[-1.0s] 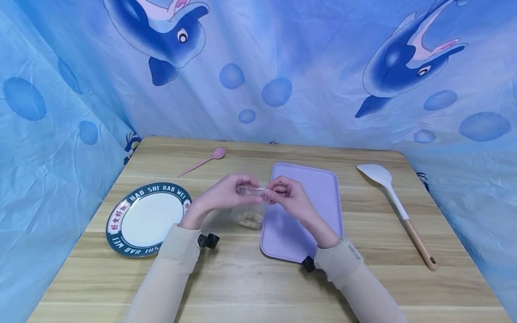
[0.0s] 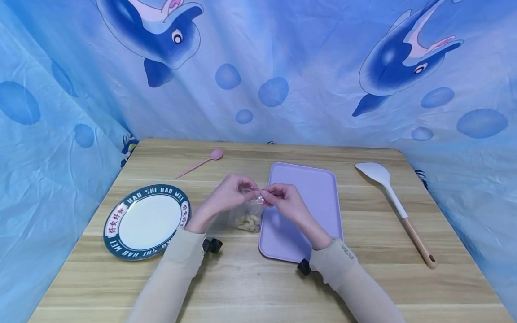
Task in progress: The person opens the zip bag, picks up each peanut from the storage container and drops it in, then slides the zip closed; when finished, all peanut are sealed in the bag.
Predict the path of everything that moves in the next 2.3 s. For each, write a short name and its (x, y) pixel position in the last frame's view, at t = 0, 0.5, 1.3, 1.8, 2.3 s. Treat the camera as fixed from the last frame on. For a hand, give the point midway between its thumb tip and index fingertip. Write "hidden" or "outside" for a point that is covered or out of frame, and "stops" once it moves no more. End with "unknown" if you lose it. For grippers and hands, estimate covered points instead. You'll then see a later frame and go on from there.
left hand: (255, 196) (255, 197) (255, 195) (248, 190) (242, 187)

